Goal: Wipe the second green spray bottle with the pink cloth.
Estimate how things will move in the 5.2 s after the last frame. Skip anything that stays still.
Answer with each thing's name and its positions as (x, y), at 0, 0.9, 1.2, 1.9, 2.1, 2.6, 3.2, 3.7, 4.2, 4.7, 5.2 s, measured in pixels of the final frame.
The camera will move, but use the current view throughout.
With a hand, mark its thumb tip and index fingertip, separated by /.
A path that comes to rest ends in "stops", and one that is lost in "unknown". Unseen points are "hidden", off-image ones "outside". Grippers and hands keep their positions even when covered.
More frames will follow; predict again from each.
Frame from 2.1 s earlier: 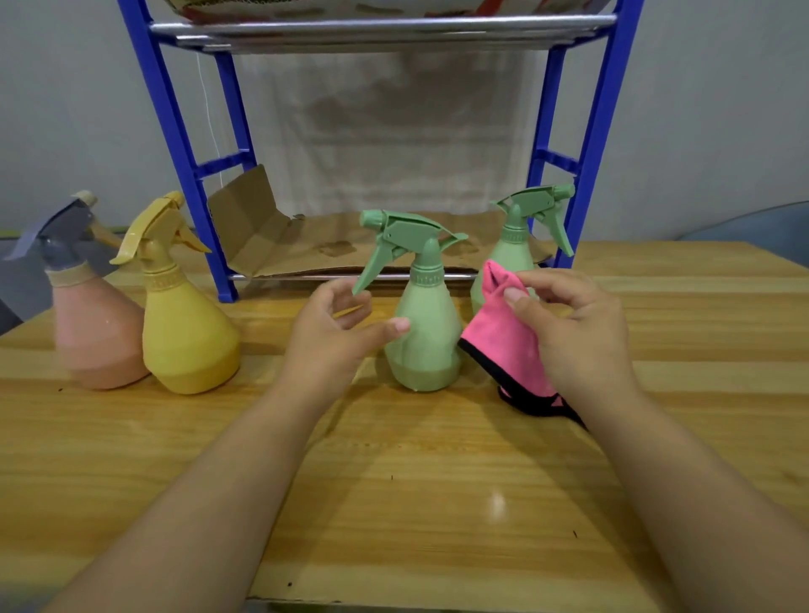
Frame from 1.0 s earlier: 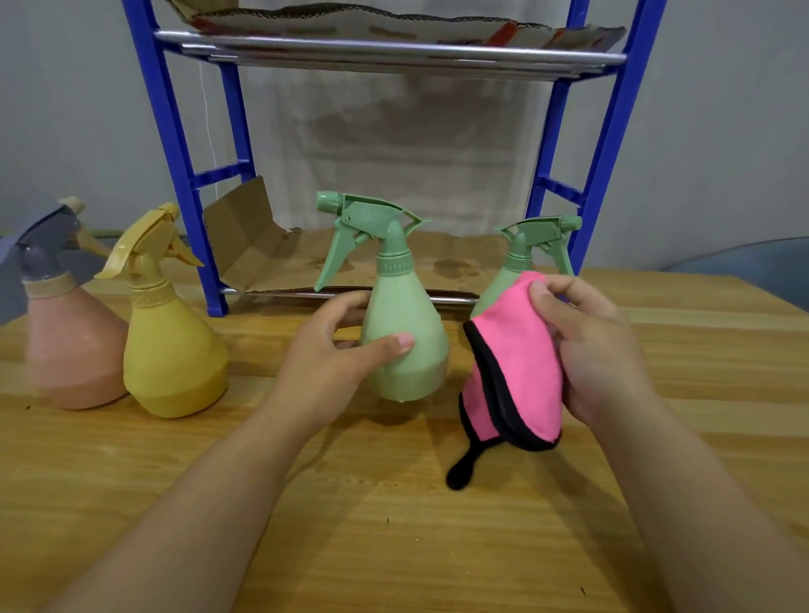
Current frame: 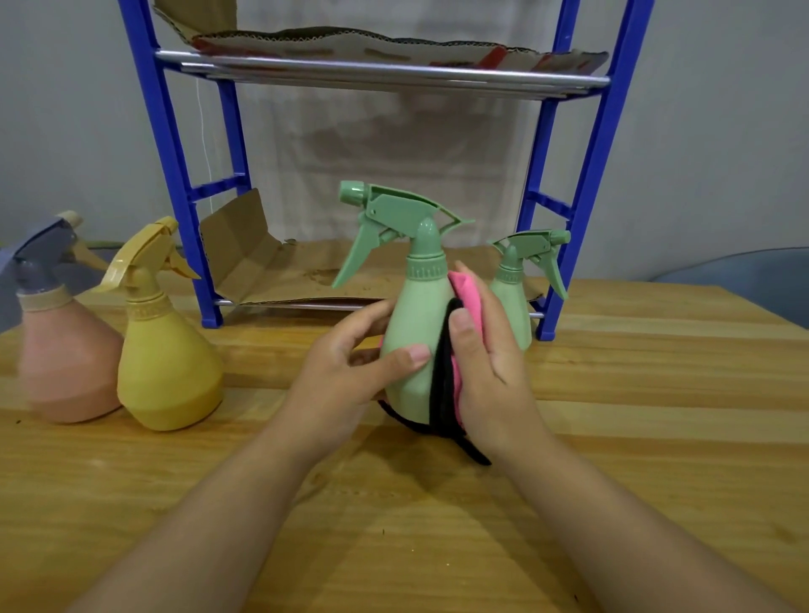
green spray bottle: (420, 322) (433, 294) (453, 302) (450, 296) (442, 302) (452, 302) (449, 307) (420, 298) (432, 297) (467, 283) (445, 298)
pink cloth with black trim: (454, 360) (455, 349) (482, 347) (479, 348) (466, 353) (486, 353) (481, 345) (449, 324) (466, 338) (436, 408) (483, 353)
left hand: (425, 354)/(421, 294) (434, 339)/(424, 288) (440, 335)/(433, 292) (425, 327)/(428, 286) (456, 366)/(436, 280) (449, 357)/(441, 298) (454, 349)/(439, 310) (441, 361)/(420, 302) (451, 365)/(441, 297) (434, 348)/(422, 278) (452, 357)/(451, 302)
right hand: (450, 308)/(442, 261) (465, 302)/(473, 245) (498, 278)/(452, 276) (499, 278)/(459, 258) (490, 285)/(451, 268) (501, 285)/(458, 266) (497, 276)/(478, 262) (454, 300)/(461, 240) (471, 281)/(462, 235) (517, 270)/(464, 266) (493, 268)/(445, 259)

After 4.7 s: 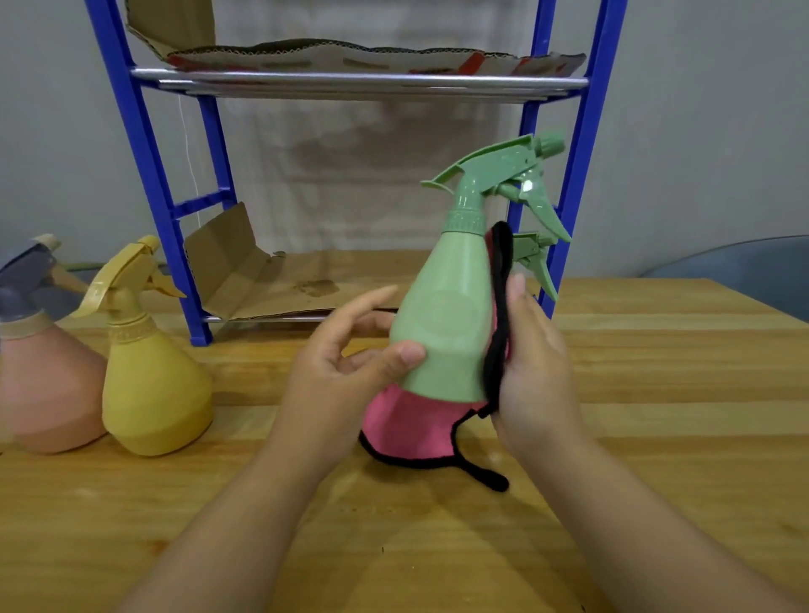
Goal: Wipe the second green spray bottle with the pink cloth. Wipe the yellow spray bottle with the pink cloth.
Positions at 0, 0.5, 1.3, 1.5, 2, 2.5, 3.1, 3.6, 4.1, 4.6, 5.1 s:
green spray bottle: (455, 291) (433, 306) (463, 326) (463, 321) (429, 311) (438, 320) (431, 315) (411, 307) stops
pink cloth with black trim: (430, 420) (474, 360) (487, 436) (471, 441) (548, 440) (551, 438) (545, 421) (464, 465) (356, 425) (373, 391) (435, 396)
yellow spray bottle: (149, 373) (149, 373) (149, 373) (149, 373) (149, 373) (149, 373) (149, 373) (149, 373) (149, 373) (190, 373) (327, 377)
left hand: (424, 358)/(409, 287) (442, 368)/(440, 310) (477, 401)/(456, 316) (477, 396)/(448, 310) (443, 358)/(403, 289) (451, 357)/(411, 310) (435, 351)/(388, 307) (323, 448)/(302, 430) (133, 346)/(84, 316) (195, 324)/(182, 298) (354, 337)/(351, 294)
right hand: (505, 275)/(452, 273) (481, 273)/(432, 266) (498, 283)/(456, 321) (507, 296)/(465, 345) (502, 389)/(495, 367) (504, 391)/(493, 361) (515, 388)/(503, 362) (422, 419)/(399, 393) (307, 366)/(293, 347) (364, 316)/(353, 313) (434, 318)/(427, 289)

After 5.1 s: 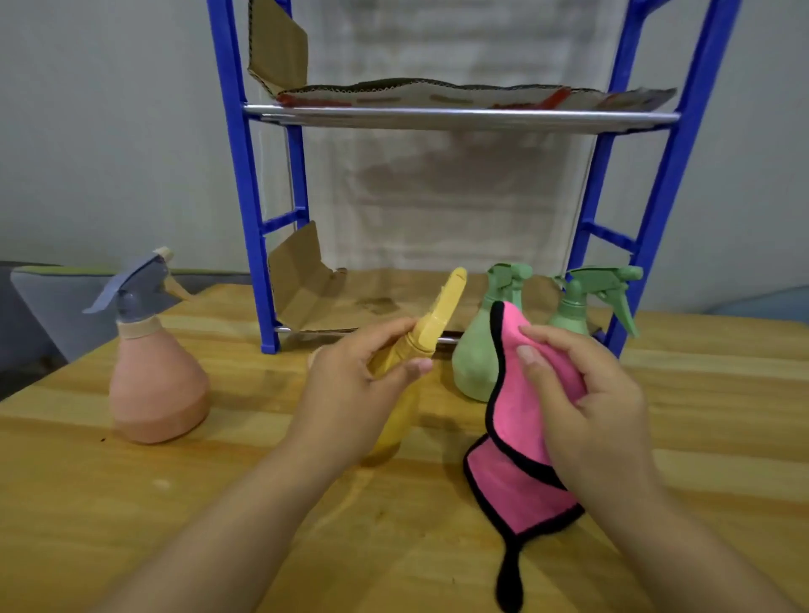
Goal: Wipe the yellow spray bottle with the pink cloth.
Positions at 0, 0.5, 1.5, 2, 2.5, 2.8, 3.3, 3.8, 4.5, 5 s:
pink cloth with black trim: (518, 430) (512, 422) (508, 418) (506, 435) (503, 449) (511, 444) (523, 444) (508, 448) (519, 452) (453, 414)
yellow spray bottle: (402, 398) (427, 426) (439, 432) (445, 430) (444, 431) (442, 426) (442, 425) (421, 407) (417, 403) (405, 411)
left hand: (435, 361)/(435, 319) (475, 390)/(474, 342) (430, 342)/(435, 294) (433, 347)/(453, 309) (441, 341)/(450, 291) (436, 333)/(453, 311) (430, 331)/(456, 307) (444, 312)/(459, 282) (424, 303)/(431, 290) (385, 301)/(399, 285)
right hand: (518, 349)/(514, 320) (518, 327)/(502, 293) (505, 332)/(510, 292) (492, 341)/(491, 327) (480, 365)/(480, 347) (506, 355)/(502, 341) (515, 357)/(508, 344) (486, 364)/(480, 346) (507, 361)/(503, 332) (438, 314)/(437, 283)

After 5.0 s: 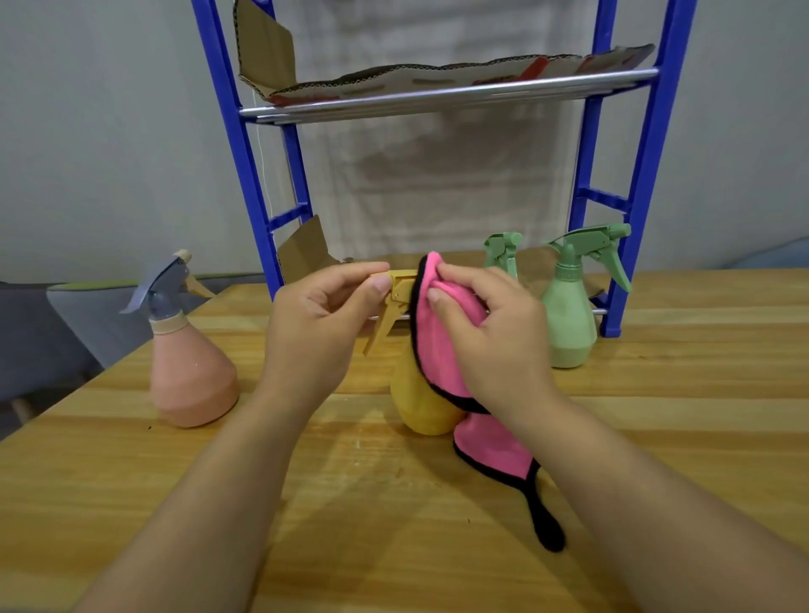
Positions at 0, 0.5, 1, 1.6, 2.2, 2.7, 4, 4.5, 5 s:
pink cloth with black trim: (455, 373) (419, 385) (457, 364) (465, 365) (504, 388) (503, 398) (450, 351) (451, 358) (436, 357)
yellow spray bottle: (411, 373) (388, 383) (409, 371) (413, 366) (430, 365) (430, 363) (393, 292) (416, 312) (405, 312)
left hand: (383, 276)/(395, 259) (377, 278)/(388, 262) (377, 277)/(391, 258) (388, 274)/(399, 256) (425, 348)/(392, 296) (440, 372)/(421, 328) (412, 308)/(392, 268) (426, 338)/(418, 283) (404, 327)/(412, 297)
right hand: (434, 283)/(431, 256) (411, 313)/(411, 298) (453, 270)/(453, 245) (452, 282)/(440, 254) (490, 339)/(488, 290) (486, 348)/(485, 295) (436, 309)/(432, 270) (449, 299)/(435, 254) (432, 335)/(436, 269)

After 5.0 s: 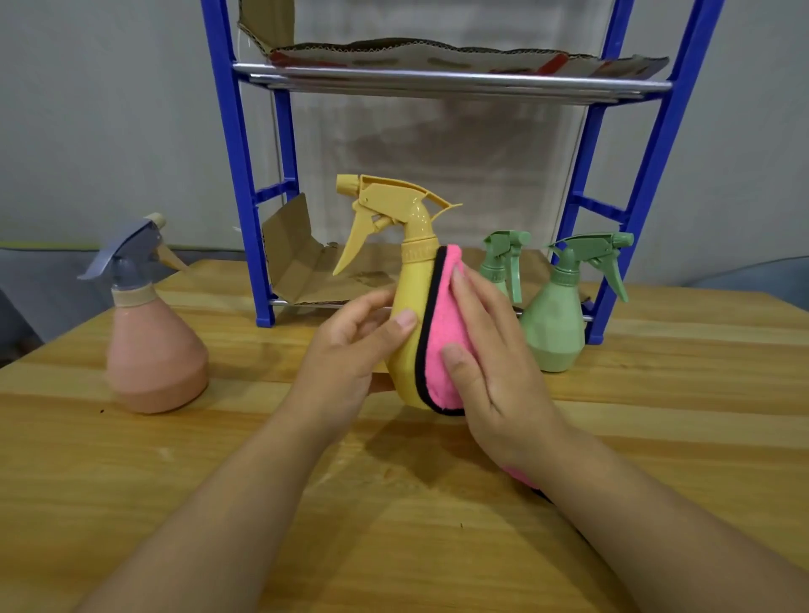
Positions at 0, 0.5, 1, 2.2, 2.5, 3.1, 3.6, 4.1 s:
pink cloth with black trim: (442, 354) (481, 424) (447, 359) (471, 430) (465, 413) (484, 352) (501, 435) (500, 438)
yellow spray bottle: (412, 303) (452, 299) (435, 280) (463, 278) (457, 273) (470, 273) (488, 294) (481, 292)
left hand: (413, 319)/(418, 288) (460, 343)/(431, 276) (416, 314)/(421, 277) (431, 315)/(432, 268) (462, 335)/(431, 261) (454, 321)/(456, 262) (445, 313)/(454, 277) (447, 305)/(454, 288)
right hand: (442, 330)/(448, 260) (496, 282)/(462, 268) (461, 306)/(475, 248) (511, 280)/(488, 264) (495, 280)/(492, 228) (510, 282)/(508, 231) (534, 283)/(503, 279) (525, 283)/(497, 267)

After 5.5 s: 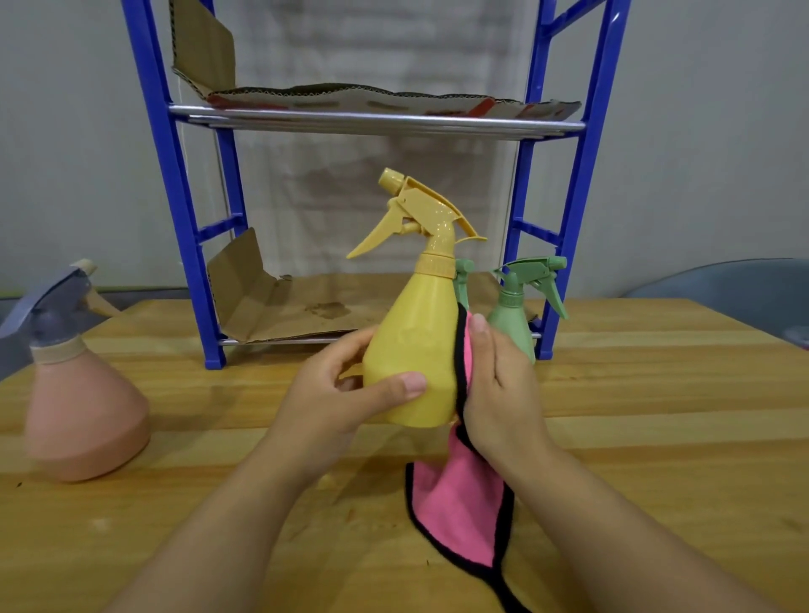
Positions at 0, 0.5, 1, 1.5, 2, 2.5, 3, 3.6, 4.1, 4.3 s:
pink cloth with black trim: (465, 480) (467, 444) (484, 445) (486, 451) (487, 453) (478, 456) (547, 461) (536, 461) (525, 468) (473, 453)
yellow spray bottle: (421, 326) (413, 343) (425, 351) (433, 362) (433, 369) (414, 382) (393, 362) (376, 343) (375, 336) (372, 335)
left hand: (427, 393)/(413, 325) (434, 427)/(416, 323) (434, 437)/(418, 344) (434, 445)/(428, 350) (426, 440)/(412, 358) (433, 448)/(421, 357) (410, 405)/(374, 338) (394, 379)/(351, 333) (385, 384)/(345, 332) (350, 404)/(337, 370)
right hand: (477, 317)/(444, 351) (437, 289)/(429, 310) (450, 293)/(431, 307) (461, 305)/(432, 314) (461, 311)/(429, 316) (431, 322)/(425, 338) (451, 383)/(484, 390) (453, 394)/(451, 391) (430, 411)/(432, 406) (418, 417)/(401, 392)

